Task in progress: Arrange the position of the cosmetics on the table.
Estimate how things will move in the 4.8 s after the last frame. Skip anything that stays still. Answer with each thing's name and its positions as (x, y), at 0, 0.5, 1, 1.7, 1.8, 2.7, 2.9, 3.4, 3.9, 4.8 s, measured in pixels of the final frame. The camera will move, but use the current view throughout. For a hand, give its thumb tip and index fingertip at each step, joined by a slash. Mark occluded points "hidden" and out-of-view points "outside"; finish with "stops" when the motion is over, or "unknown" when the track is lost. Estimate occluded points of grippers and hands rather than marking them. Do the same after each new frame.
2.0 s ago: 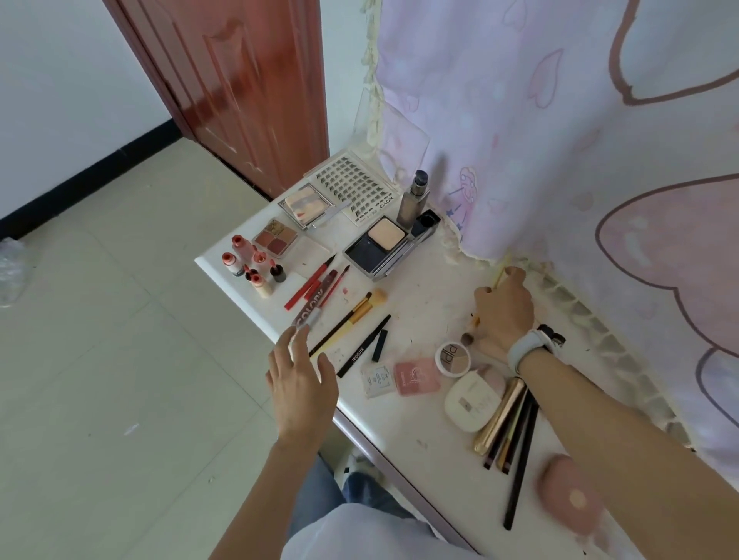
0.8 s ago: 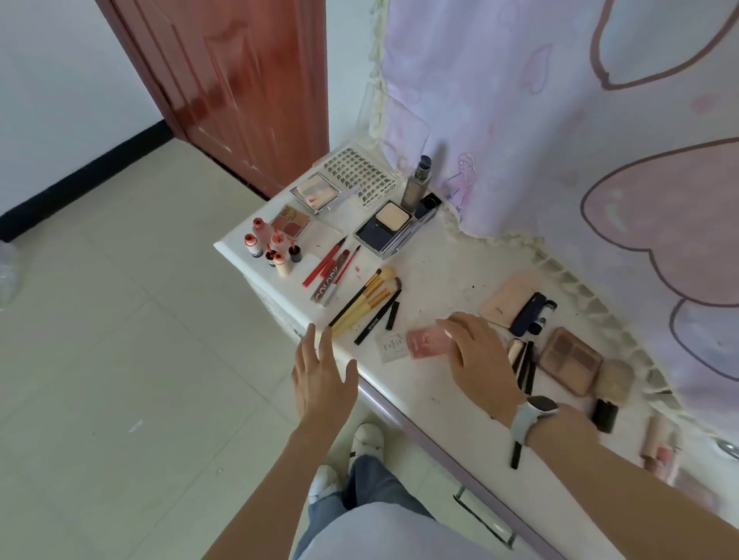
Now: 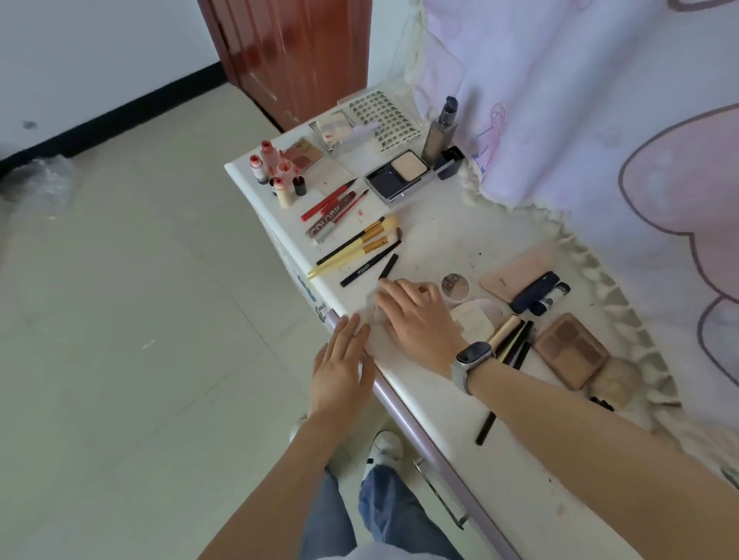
small clear square compact with white powder: (380, 307) (398, 312) (403, 331) (412, 315) (414, 312) (453, 219) (453, 210) stops
pink square blush compact: (419, 299) (419, 299) (419, 299) (419, 299) (419, 299) (419, 299) (419, 299) (419, 299) (408, 298) (399, 314)
left hand: (368, 354)/(366, 326) (380, 318)/(373, 299) (390, 316)/(392, 312) (405, 302)/(414, 299) (413, 299)/(416, 296) (445, 218)/(429, 216) (451, 213)/(435, 204) (428, 231)/(430, 215) (378, 329)/(370, 310) (417, 331)/(392, 289)
right hand: (388, 312)/(381, 296) (396, 329)/(400, 286) (418, 345)/(412, 325) (421, 322)/(415, 311) (421, 320)/(414, 307) (490, 197)/(481, 204) (488, 192)/(481, 206) (478, 215)/(470, 206) (416, 313)/(405, 278) (405, 313)/(392, 310)

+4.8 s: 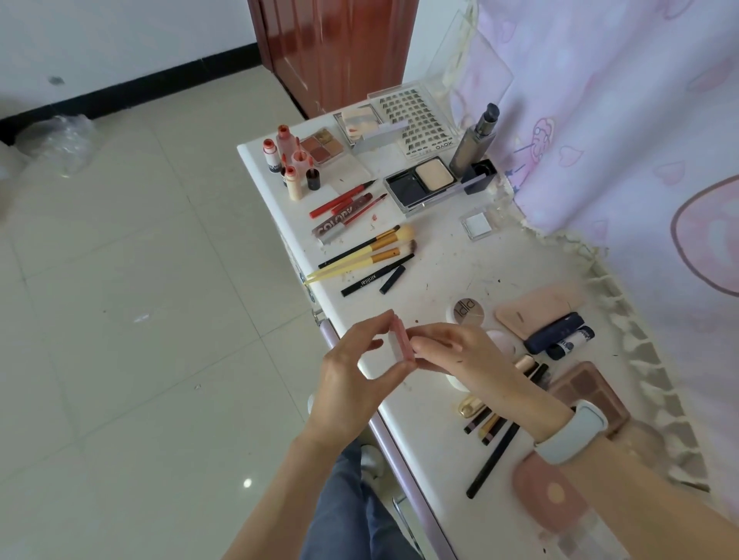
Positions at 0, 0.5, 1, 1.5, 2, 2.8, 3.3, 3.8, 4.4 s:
pink square blush compact: (401, 339) (410, 337) (454, 281) (492, 252) stops
round concealer pot: (465, 314) (465, 314) (465, 314) (465, 314) (465, 314) (427, 333) (421, 331) (409, 328) (384, 324)
round clear lid with black lettering: (468, 312) (468, 312) (468, 312) (468, 312) (468, 312) (438, 331) (433, 329) (444, 307) (421, 302)
left hand: (418, 361)/(397, 309) (430, 354)/(411, 305) (465, 300)/(448, 251) (492, 265)/(469, 233) (451, 284)/(449, 265) (447, 351)/(419, 295) (443, 352)/(416, 302) (425, 345)/(401, 299) (395, 338)/(368, 310)
right hand: (408, 338)/(393, 333) (412, 335)/(397, 324) (496, 250)/(489, 249) (542, 223)/(534, 217) (528, 263)/(526, 251) (432, 310)/(416, 321) (427, 316)/(413, 312) (438, 318)/(432, 269) (422, 315)/(422, 279)

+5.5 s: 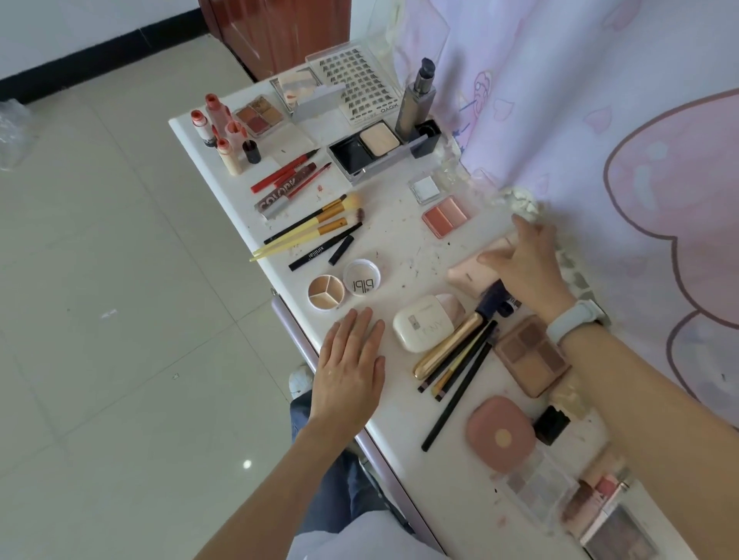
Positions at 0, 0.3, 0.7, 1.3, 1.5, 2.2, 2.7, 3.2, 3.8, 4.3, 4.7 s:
peach cosmetic tube: (479, 268) (491, 253) (442, 325) (435, 331) (428, 323) (460, 257) (463, 243) stops
peach oval cap: (515, 242) (536, 239) (489, 315) (482, 317) (493, 297) (498, 258) (488, 254) stops
white rounded cosmetic bottle: (423, 323) (423, 323) (423, 323) (423, 323) (423, 323) (423, 323) (423, 323) (423, 323) (420, 324) (406, 334) (375, 338)
translucent pinkish bottle cap: (450, 306) (450, 306) (450, 306) (450, 306) (450, 306) (450, 306) (450, 306) (450, 306) (445, 297) (438, 327) (410, 328)
left hand: (379, 353)/(376, 321) (380, 350)/(376, 321) (430, 337)/(417, 304) (405, 314)/(411, 333) (397, 298)/(398, 329) (438, 252)/(442, 252) (441, 251)/(438, 228) (442, 283)/(436, 259) (421, 346)/(416, 292) (403, 328)/(388, 318) (334, 300)/(354, 328)
right hand: (479, 252)/(511, 212) (523, 232)/(520, 209) (471, 297)/(462, 295) (472, 293)/(456, 300) (491, 288)/(477, 281) (503, 261)/(504, 250) (499, 259)/(494, 233) (495, 277)/(487, 267) (444, 288)/(439, 279) (428, 297)/(431, 328) (414, 311)/(412, 302)

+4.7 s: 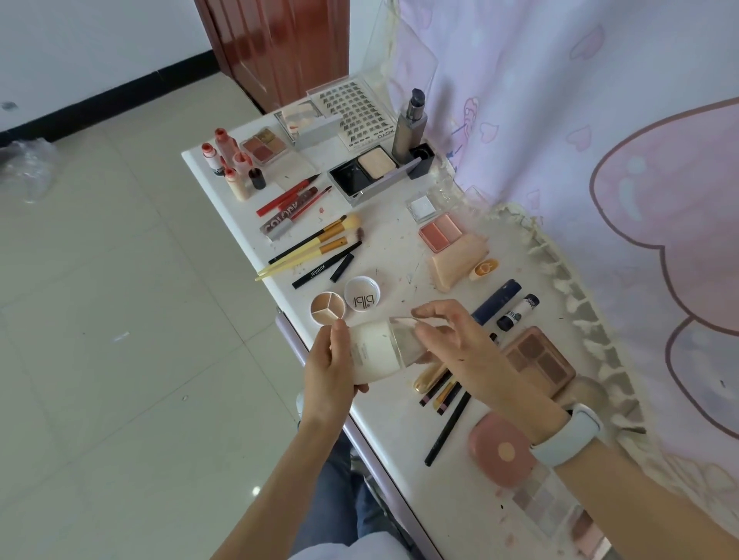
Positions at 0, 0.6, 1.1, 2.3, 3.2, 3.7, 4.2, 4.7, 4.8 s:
white rounded cosmetic bottle: (374, 351) (377, 378) (379, 384) (359, 342) (365, 343) stops
translucent pinkish bottle cap: (408, 341) (413, 352) (418, 362) (405, 357) (390, 362) stops
gold mascara tube: (435, 372) hidden hidden hidden (462, 339) (447, 305) (435, 348) (423, 370) (434, 362)
mascara wand with gold handle: (423, 383) (423, 383) (423, 383) (423, 383) (425, 384) (410, 351) (399, 373) (382, 388) (384, 370)
left hand: (335, 315)/(354, 342) (374, 347)/(384, 366) (373, 347)/(377, 373) (366, 359)/(340, 324) (358, 368)/(344, 337) (423, 350)/(413, 321) (427, 362)/(416, 358) (416, 391)/(420, 366) (391, 376)/(399, 360)
right hand: (411, 324)/(409, 316) (409, 349)/(401, 323) (414, 367)/(399, 347) (408, 351)/(405, 322) (436, 383)/(426, 375) (446, 306)/(453, 282) (446, 317)/(450, 330) (450, 347)/(436, 343) (463, 343)/(445, 356)

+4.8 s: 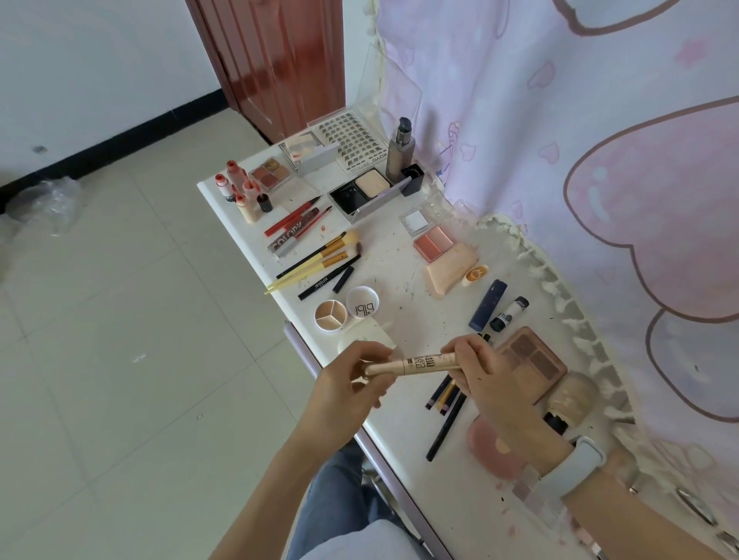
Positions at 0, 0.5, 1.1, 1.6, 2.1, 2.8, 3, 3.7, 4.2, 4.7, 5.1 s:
gold mascara tube: (431, 363) (436, 364) (428, 387) (431, 388) (432, 387) (433, 381) (446, 362) (431, 392) (424, 401) stops
mascara wand with gold handle: (383, 369) (387, 370) (384, 392) (390, 394) (394, 407) (366, 407) (347, 401) (381, 407) (387, 404) (394, 394) (398, 398)
left hand: (389, 373)/(395, 358) (394, 371)/(396, 364) (391, 371)/(374, 411) (382, 377)/(385, 401) (396, 387)/(396, 415) (369, 378)/(369, 420) (351, 367)/(352, 410) (380, 405)/(384, 410) (392, 397)/(380, 392) (398, 403)/(387, 385) (416, 419)/(407, 401)
right hand: (454, 341)/(438, 354) (454, 342)/(439, 353) (435, 379)/(417, 371) (438, 386)/(427, 378) (448, 382)/(441, 376) (454, 368)/(447, 360) (469, 354)/(463, 347) (416, 400)/(430, 394) (411, 399)/(416, 408) (433, 388)/(430, 389) (472, 370)/(459, 362)

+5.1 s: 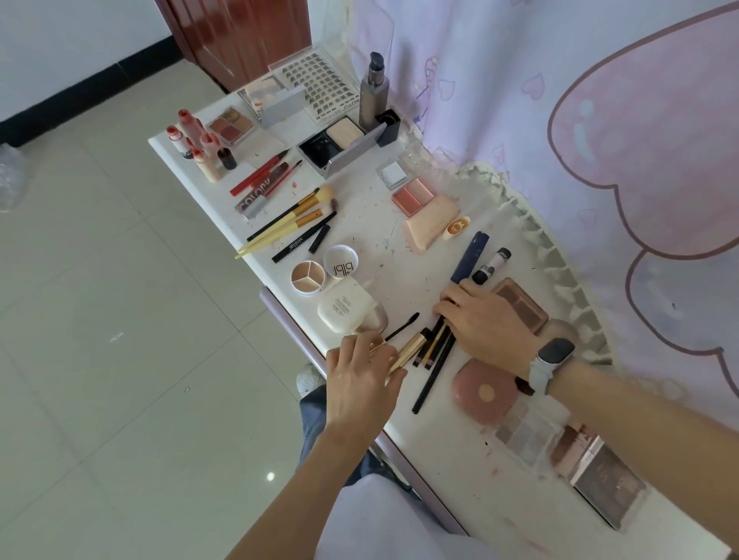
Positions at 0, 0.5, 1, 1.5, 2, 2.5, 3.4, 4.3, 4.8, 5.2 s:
slim black makeup pencil: (432, 338) (436, 329) (414, 335) (409, 351) (405, 358) (395, 365) (401, 367) stops
black pencil cap: hidden hidden (433, 331) (428, 350) (434, 357) (459, 343) (410, 377) stops
thin yellow makeup brush: (436, 343) (436, 343) (436, 343) (436, 343) (436, 343) (436, 343) (448, 331) (435, 338) (375, 238) (275, 229)
left hand: (401, 375)/(391, 359) (388, 363)/(382, 357) (398, 333)/(397, 339) (399, 346)/(402, 348) (394, 354)/(399, 359) (376, 384)/(378, 369) (391, 395)/(381, 388) (372, 389)/(363, 387) (299, 318)/(278, 292) (302, 316)/(277, 282)
right hand: (455, 324)/(442, 317) (471, 297)/(459, 306) (428, 330)/(419, 330) (422, 344)/(424, 354) (414, 356)/(415, 356) (480, 351)/(455, 333) (452, 338)/(441, 336) (449, 313)/(447, 323) (375, 236)/(371, 219) (304, 210)/(302, 212)

